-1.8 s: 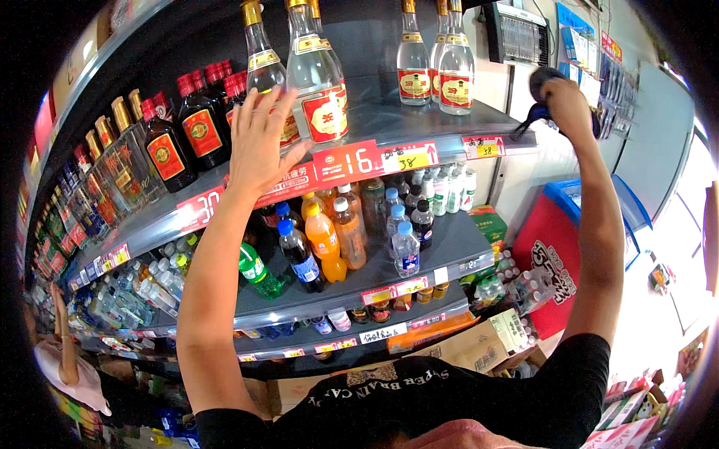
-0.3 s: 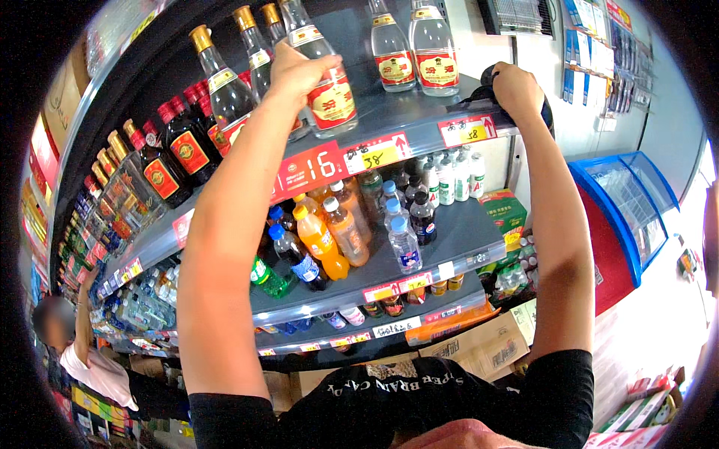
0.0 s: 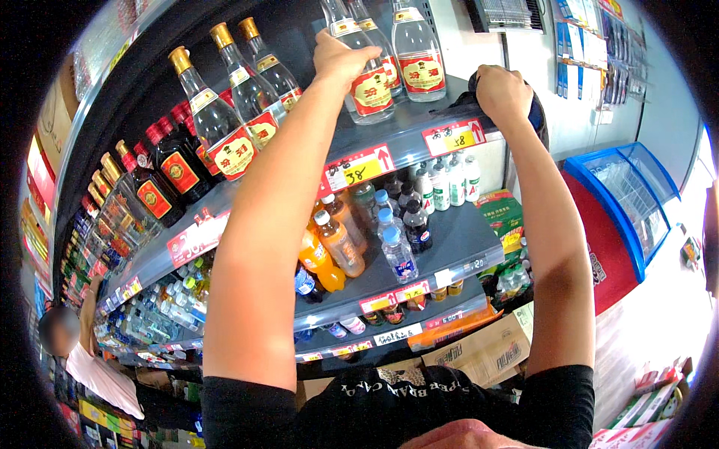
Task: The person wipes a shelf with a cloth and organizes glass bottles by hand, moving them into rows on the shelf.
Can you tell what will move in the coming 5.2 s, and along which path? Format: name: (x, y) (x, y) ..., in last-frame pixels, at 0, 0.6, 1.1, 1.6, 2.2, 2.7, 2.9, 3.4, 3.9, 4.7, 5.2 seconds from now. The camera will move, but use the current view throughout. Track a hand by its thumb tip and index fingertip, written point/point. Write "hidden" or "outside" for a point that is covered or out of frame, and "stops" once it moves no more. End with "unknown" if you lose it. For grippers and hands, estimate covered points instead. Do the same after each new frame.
blue and gray cloth: (481, 99) (474, 100) (484, 96) (480, 98) (472, 99) (478, 99) (476, 100) (493, 99) (336, 102) (356, 117) (366, 117)
clear liquor bottle with gold cap: (364, 76) (372, 70) (373, 62) stops
clear liquor bottle with gold cap: (275, 76) (275, 76) (275, 76) (299, 93) (334, 75) (340, 70) (341, 73) (341, 61) stops
left hand: (378, 51)/(335, 37) (381, 48)/(358, 30) (309, 28)/(270, 14) (287, 42)/(262, 44) (327, 19)/(315, 26) (335, 20)/(325, 25) (341, 34)/(321, 33) (344, 32)/(318, 2) (232, 195)/(211, 161) (250, 198)/(223, 159) (249, 192)/(224, 155)
right hand: (487, 81)/(484, 78) (480, 81)/(479, 80) (489, 80)/(488, 77) (490, 80)/(489, 79) (483, 84)/(480, 81) (489, 85)/(488, 83) (487, 84)/(486, 82) (495, 70)/(491, 72) (304, 64)/(314, 57) (321, 124)/(318, 122) (328, 126)/(319, 118)

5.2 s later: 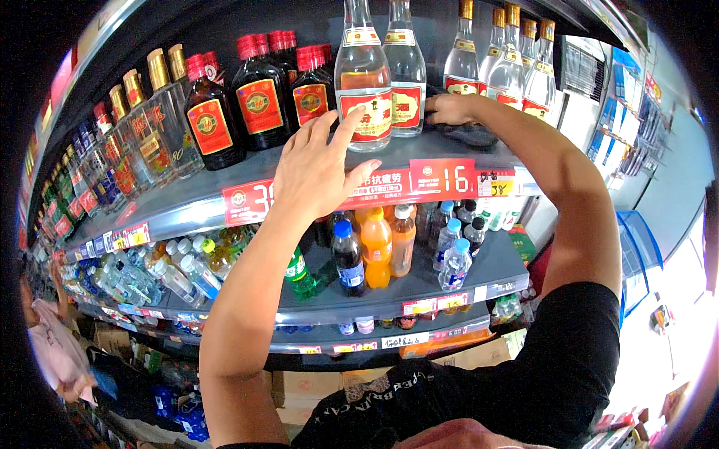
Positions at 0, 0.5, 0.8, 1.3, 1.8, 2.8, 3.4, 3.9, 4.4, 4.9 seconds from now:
blue and gray cloth: (466, 130) (465, 130) (468, 128) (513, 126) (583, 138) (552, 140) (551, 139) (549, 139) (542, 147) (542, 147)
clear liquor bottle with gold cap: (406, 84) (406, 84) (406, 84) (406, 84) (406, 84) (447, 86) (440, 83) (448, 84) stops
left hand: (368, 161)/(355, 108) (375, 159)/(358, 108) (378, 159)/(361, 106) (371, 159)/(357, 106) (427, 54)/(402, 18) (465, 30)/(451, 26) (452, 31)/(443, 30) (452, 20)/(442, 26) (422, 33)/(450, 57) (436, 39)/(452, 63)
right hand: (429, 124)/(416, 112) (472, 138)/(449, 131) (492, 140)/(475, 142) (531, 130)/(526, 129) (583, 125)/(581, 125) (562, 140)/(559, 138) (560, 140)/(558, 136) (556, 137)/(556, 136) (525, 129)/(534, 117) (522, 128)/(529, 110)

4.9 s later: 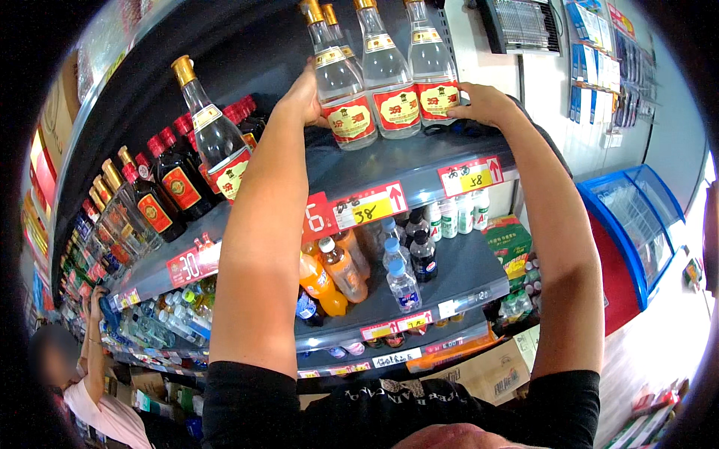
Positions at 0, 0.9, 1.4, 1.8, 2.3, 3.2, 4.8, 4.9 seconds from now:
blue and gray cloth: (472, 130) (501, 118) (485, 120) (483, 123) (483, 120) (488, 119) (391, 113) (413, 101)
clear liquor bottle with gold cap: (344, 101) (330, 93) stops
clear liquor bottle with gold cap: (222, 150) (235, 155) (238, 154) (317, 115) (396, 97) (427, 94) (358, 84) (358, 84)
left hand: (320, 59)/(349, 75) (212, 113)/(190, 107) (224, 100)/(229, 104) (305, 41)/(311, 50) (397, 30)/(389, 37) (430, 29)/(404, 32) (197, 248)/(189, 238) (197, 247)/(190, 237)
right hand: (449, 115)/(459, 90) (494, 99)/(499, 94) (485, 108)/(493, 101) (485, 108)/(493, 102) (484, 108)/(489, 102) (496, 99)/(501, 93) (377, 107)/(378, 106) (390, 97)/(392, 96)

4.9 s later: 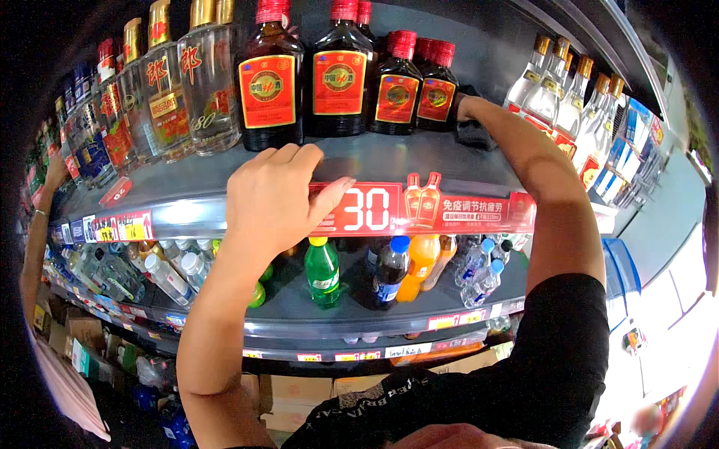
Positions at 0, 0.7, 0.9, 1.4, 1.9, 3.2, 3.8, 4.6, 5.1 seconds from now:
blue and gray cloth: (472, 123) (431, 145) (397, 139) (404, 138) (336, 138) (335, 149) stops
small dark red-capped bottles: (437, 92) (437, 92) (437, 92) (437, 92) (437, 92) (437, 92) (383, 94) (416, 99) (435, 107)
left hand: (338, 182)/(310, 163) (324, 178)/(293, 169) (322, 180)/(293, 175) (312, 181)/(283, 171) (314, 179)/(283, 174) (314, 174)/(292, 137) (300, 177)/(277, 147) (303, 178)/(279, 149) (295, 178)/(276, 147)
right hand: (451, 111)/(449, 110) (399, 141)/(391, 134) (384, 143)/(376, 130) (429, 150)/(420, 139) (339, 154)/(340, 134) (322, 162)/(313, 147) (364, 49)/(384, 53) (402, 54)/(414, 62) (421, 68)/(431, 67)

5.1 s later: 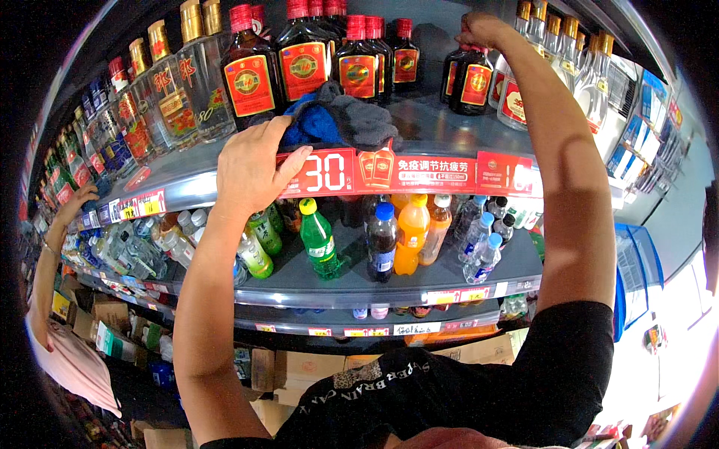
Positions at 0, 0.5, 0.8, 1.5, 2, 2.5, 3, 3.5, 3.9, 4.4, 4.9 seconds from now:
small dark red-capped bottle: (406, 61) (406, 61) (406, 61) (414, 60) (419, 62) (452, 57) (461, 65) (457, 65) (456, 64) (456, 63) hidden
right hand: (458, 41)/(470, 40) (457, 36)/(478, 41) (451, 40)/(474, 38) (403, 22)/(412, 23) (408, 21)/(419, 22) (440, 23)/(447, 14) (452, 25)/(463, 21) (457, 27)/(469, 26) (458, 24)/(469, 26) (455, 22)/(466, 26) (388, 42)/(399, 52)

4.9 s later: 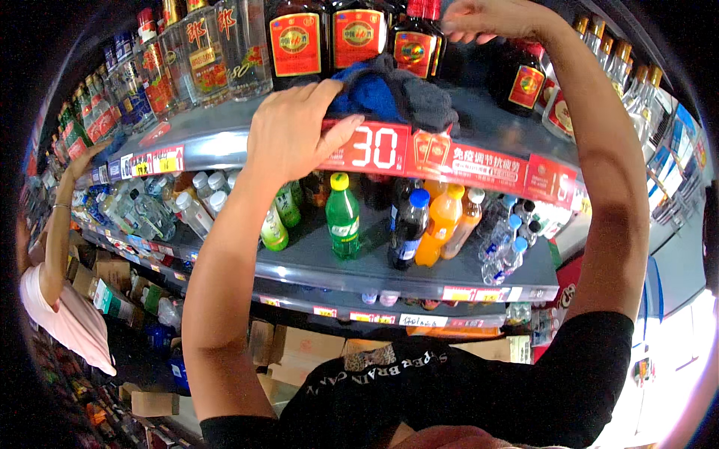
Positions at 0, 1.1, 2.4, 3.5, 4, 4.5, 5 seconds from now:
blue and gray cloth: (393, 97) (477, 93) (492, 112) (574, 149) (574, 149) (575, 152) (579, 153)
row of small dark red-capped bottles: (417, 47) (417, 47) (417, 47) (417, 47) (417, 47) (417, 48) (400, 47)
left hand: (355, 121)/(336, 88) (354, 120)/(336, 105) (368, 120)/(347, 109) (349, 117)/(334, 107) (415, 52)/(388, 16) (421, 58)/(385, 26) (403, 52)/(389, 42)
right hand: (449, 25)/(457, 37) (460, 79)/(463, 80) (482, 92)/(455, 84) (578, 148)/(564, 140) (578, 146)/(565, 134) stops

